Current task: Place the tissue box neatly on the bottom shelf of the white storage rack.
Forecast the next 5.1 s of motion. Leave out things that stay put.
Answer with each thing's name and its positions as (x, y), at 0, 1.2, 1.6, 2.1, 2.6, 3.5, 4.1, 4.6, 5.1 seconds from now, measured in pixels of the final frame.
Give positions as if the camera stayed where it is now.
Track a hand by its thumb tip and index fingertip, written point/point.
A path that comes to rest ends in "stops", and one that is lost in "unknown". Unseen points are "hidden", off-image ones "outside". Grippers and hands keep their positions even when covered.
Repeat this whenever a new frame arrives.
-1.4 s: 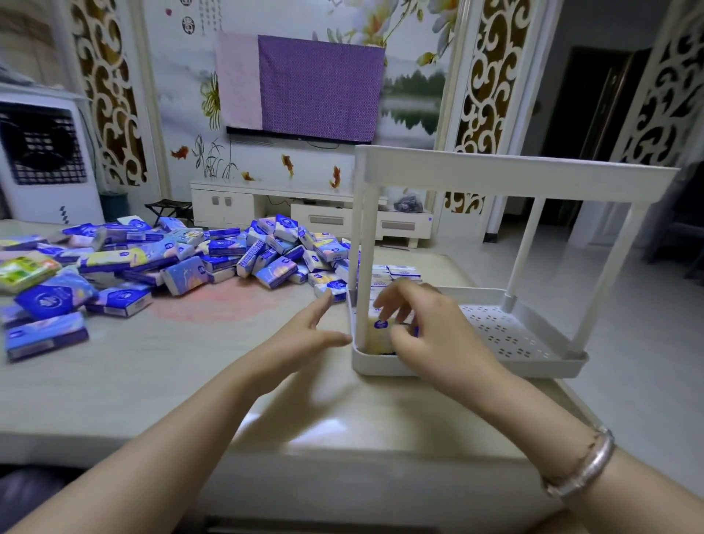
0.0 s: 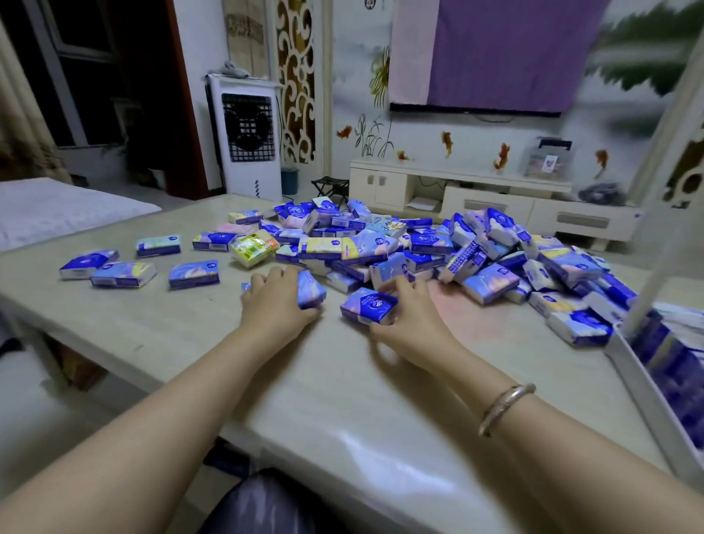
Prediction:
bunch of blue tissue packs: (368, 306) hidden outside outside outside outside outside stops
left hand: (322, 303)/(299, 275) outside outside outside outside outside outside (614, 359)/(695, 363) (395, 308)/(413, 294)
right hand: (374, 321)/(378, 291) outside outside outside outside outside outside outside (482, 296)/(500, 269)

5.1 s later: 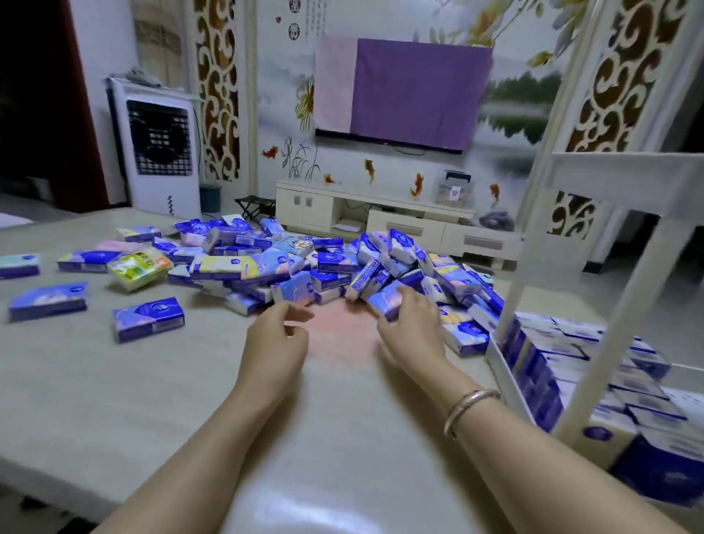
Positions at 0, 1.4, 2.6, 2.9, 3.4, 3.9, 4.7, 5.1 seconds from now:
bunch of blue tissue packs: (295, 290) (251, 296) (304, 325) (417, 319) hidden outside (689, 408) outside
left hand: (294, 330)/(314, 314) (262, 308)/(250, 273) (338, 320)/(286, 279) (449, 345)/(392, 252) unknown
right hand: (384, 313)/(400, 286) (284, 301)/(259, 289) (356, 309)/(375, 276) (455, 294)/(448, 294) outside outside (671, 430)/(659, 376) outside

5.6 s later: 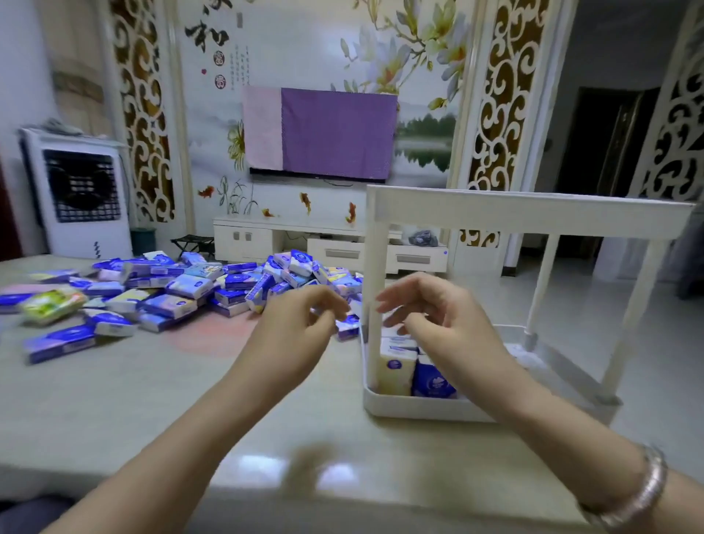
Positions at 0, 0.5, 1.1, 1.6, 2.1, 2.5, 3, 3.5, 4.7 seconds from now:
bunch of blue and yellow tissue packs: hidden (165, 304) (177, 284) (196, 283) (176, 285) (197, 282) (279, 272) (461, 321) (485, 375)
left hand: (327, 309)/(353, 314) (179, 326)/(173, 306) (191, 287)/(178, 297) (195, 282)/(200, 279) (198, 283)/(183, 268) (221, 281)/(204, 266) (298, 303)/(286, 261) (472, 373)/(449, 293) (446, 363)/(450, 318)
right hand: (416, 321)/(376, 304) (249, 306)/(258, 288) (247, 301)/(258, 288) (214, 284)/(223, 272) (229, 295)/(237, 274) (253, 284)/(258, 289) (266, 272)/(297, 265) (470, 324)/(466, 298) (493, 378)/(495, 325)

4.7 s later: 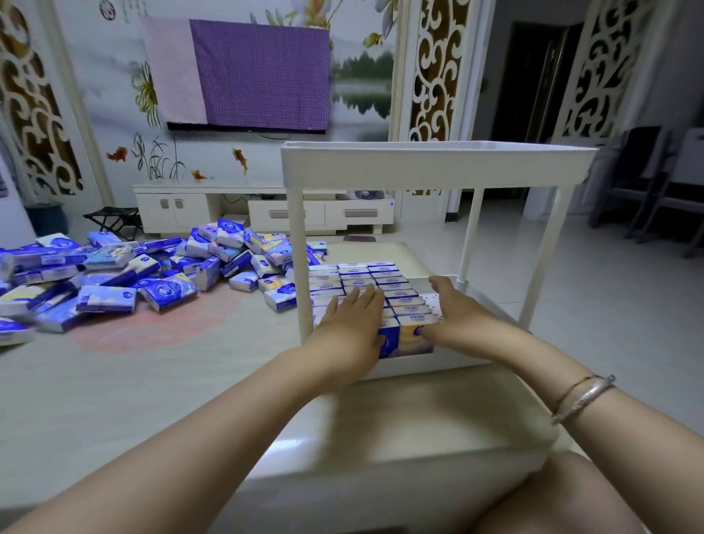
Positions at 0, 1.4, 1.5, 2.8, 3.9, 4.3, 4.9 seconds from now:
bunch of blue tissue packs: (167, 292) (159, 294) (159, 291) (126, 292) (156, 289) (251, 266) (461, 273)
left hand: (378, 325)/(380, 280) (121, 308)/(104, 281) (122, 311)/(102, 284) (147, 298)/(131, 258) (157, 276)/(151, 255) (236, 279)/(248, 220) (380, 271)/(398, 232)
right hand: (422, 332)/(424, 280) (151, 302)/(164, 277) (144, 295)/(164, 276) (166, 264)/(167, 291) (168, 295)/(169, 271) (209, 319)/(243, 241) (454, 269)/(452, 250)

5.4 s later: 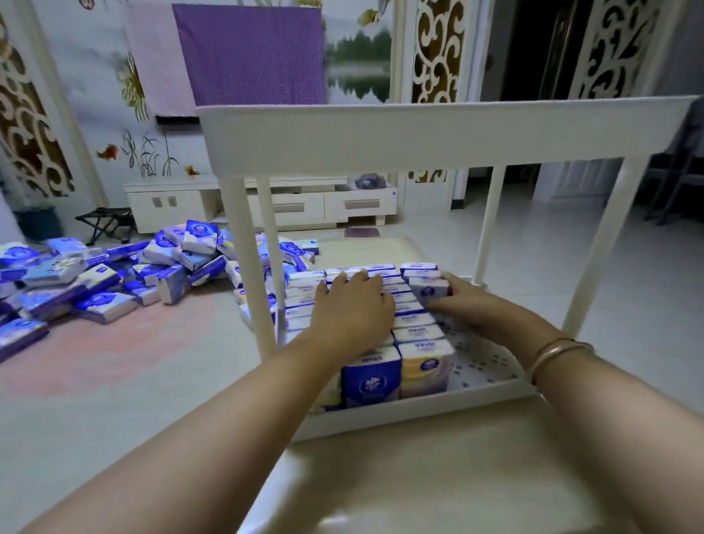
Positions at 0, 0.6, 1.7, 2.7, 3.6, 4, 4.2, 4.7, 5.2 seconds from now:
bunch of dark blue tissue packs: hidden hidden (105, 292) (120, 293) (76, 329) (6, 336) (39, 354) (8, 315) (335, 285)
left hand: (385, 288)/(375, 292) (378, 278)/(374, 285) (69, 355)/(94, 336) (114, 334)/(92, 295) (108, 350)/(93, 286) (63, 332)/(8, 276) (72, 355)/(49, 311) (66, 339)/(18, 247) (336, 357)/(317, 185)
right hand: (421, 307)/(416, 285) (446, 304)/(437, 285) (178, 326)/(188, 294) (146, 303)/(156, 279) (119, 277)/(92, 320) (85, 377)/(137, 335) (83, 348)/(130, 326) (69, 235)/(56, 290) (302, 352)/(315, 279)

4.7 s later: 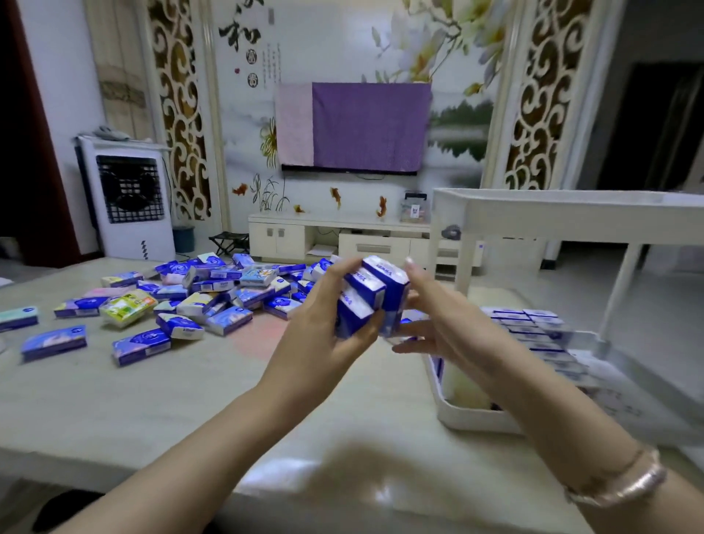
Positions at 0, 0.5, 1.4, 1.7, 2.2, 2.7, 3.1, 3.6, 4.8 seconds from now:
bunch of dark blue tissue packs: (371, 295) (553, 306) (577, 349) (574, 355) (573, 356) (566, 354) (557, 351) hidden hidden
light blue tissue pack: (328, 333) (328, 333) (328, 333) (328, 333) (328, 333) (328, 333) (328, 333) (323, 333) (314, 331)
lilac tissue pack: hidden hidden hidden hidden hidden hidden (344, 296) (344, 296) (334, 312)
left hand: (381, 314)/(369, 262) (544, 352)/(553, 249) (527, 339)/(515, 317) (526, 340)/(517, 317) (524, 337)/(517, 318) (498, 327)/(529, 324) (328, 339)/(334, 323) (321, 341)/(312, 311) (307, 351)/(320, 297)
right hand: (398, 259)/(370, 287) (524, 344)/(518, 303) (579, 367)/(573, 347) (566, 375)/(552, 357) (573, 383)/(557, 373) (584, 342)/(561, 344) (376, 362)/(357, 355) (343, 310)/(356, 284) (318, 318)/(327, 319)

